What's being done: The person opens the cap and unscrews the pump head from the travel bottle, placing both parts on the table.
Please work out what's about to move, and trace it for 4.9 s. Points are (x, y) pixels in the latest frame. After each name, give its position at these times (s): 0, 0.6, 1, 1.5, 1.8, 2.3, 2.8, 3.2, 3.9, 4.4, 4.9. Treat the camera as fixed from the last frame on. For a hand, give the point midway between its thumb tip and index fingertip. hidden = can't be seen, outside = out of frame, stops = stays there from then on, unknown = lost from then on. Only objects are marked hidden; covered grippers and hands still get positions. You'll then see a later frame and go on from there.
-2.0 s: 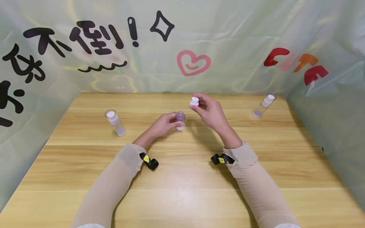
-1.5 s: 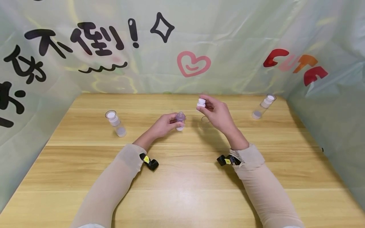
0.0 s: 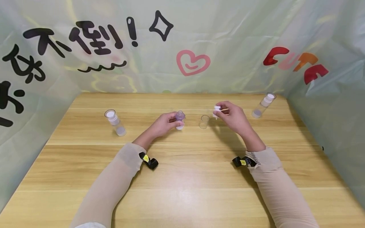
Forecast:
white pump head: (217, 111) (220, 114) (222, 117) (223, 121) (223, 123) (224, 124) (225, 124) (224, 124) (223, 124) (223, 125) (227, 124)
right hand: (218, 108) (222, 111) (224, 115) (225, 119) (225, 120) (225, 122) (226, 121) stops

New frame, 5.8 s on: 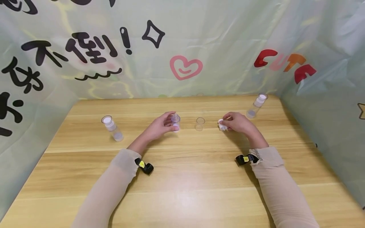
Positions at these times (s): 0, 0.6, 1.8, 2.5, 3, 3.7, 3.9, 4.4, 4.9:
clear travel bottle with white pump: (113, 130) (113, 130) (113, 130) (113, 130) (113, 130) (114, 130) (114, 130) (115, 132) (119, 135)
clear plastic cap: (108, 122) (108, 122) (108, 122) (108, 122) (108, 122) (108, 122) (108, 122) (110, 123) (115, 126)
left hand: (180, 120) (169, 121) (141, 142) (120, 143) (108, 135) (114, 127) (118, 130) (119, 130) (124, 135)
right hand: (225, 121) (225, 121) (226, 117) (219, 110) (205, 109) (180, 116) (173, 119) (163, 123) (154, 129)

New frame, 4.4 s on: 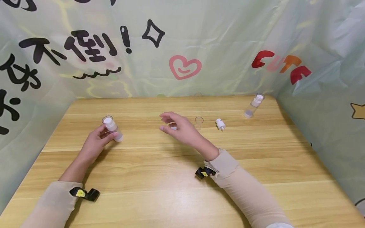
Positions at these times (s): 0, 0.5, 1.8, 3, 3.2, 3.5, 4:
clear travel bottle with white pump: (114, 130) (119, 133) (143, 143) (157, 144) (159, 144) (161, 143) (168, 142)
clear plastic cap: (109, 122) (114, 125) (140, 135) (156, 136) (158, 136) (160, 136) (167, 134)
left hand: (118, 129) (123, 134) (148, 144) (164, 144) (166, 144) (168, 143) (174, 144)
right hand: (162, 122) (153, 128) (141, 136) (154, 139) (156, 139) (158, 139) (166, 137)

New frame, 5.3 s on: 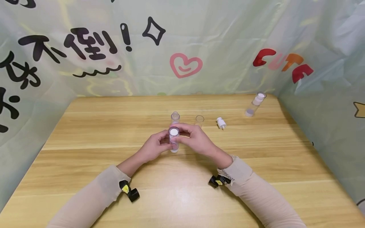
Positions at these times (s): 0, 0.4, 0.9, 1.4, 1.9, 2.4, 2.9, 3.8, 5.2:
clear plastic cap: (174, 134) (173, 133) (173, 134) (182, 117) (188, 117) (194, 117) (201, 118) (202, 128) (203, 142)
right hand: (173, 134) (173, 134) (173, 134) (179, 121) (186, 119) (193, 118) (200, 120) (201, 131) (205, 143)

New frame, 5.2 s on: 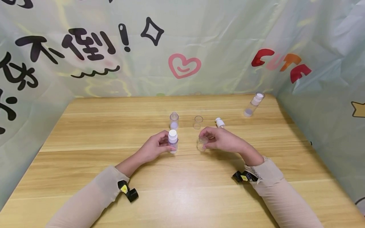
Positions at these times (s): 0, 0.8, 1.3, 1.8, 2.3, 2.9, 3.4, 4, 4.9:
right hand: (204, 143) (203, 141) (194, 133) (182, 130) (176, 134) (174, 136) (174, 136) (177, 135) (174, 135)

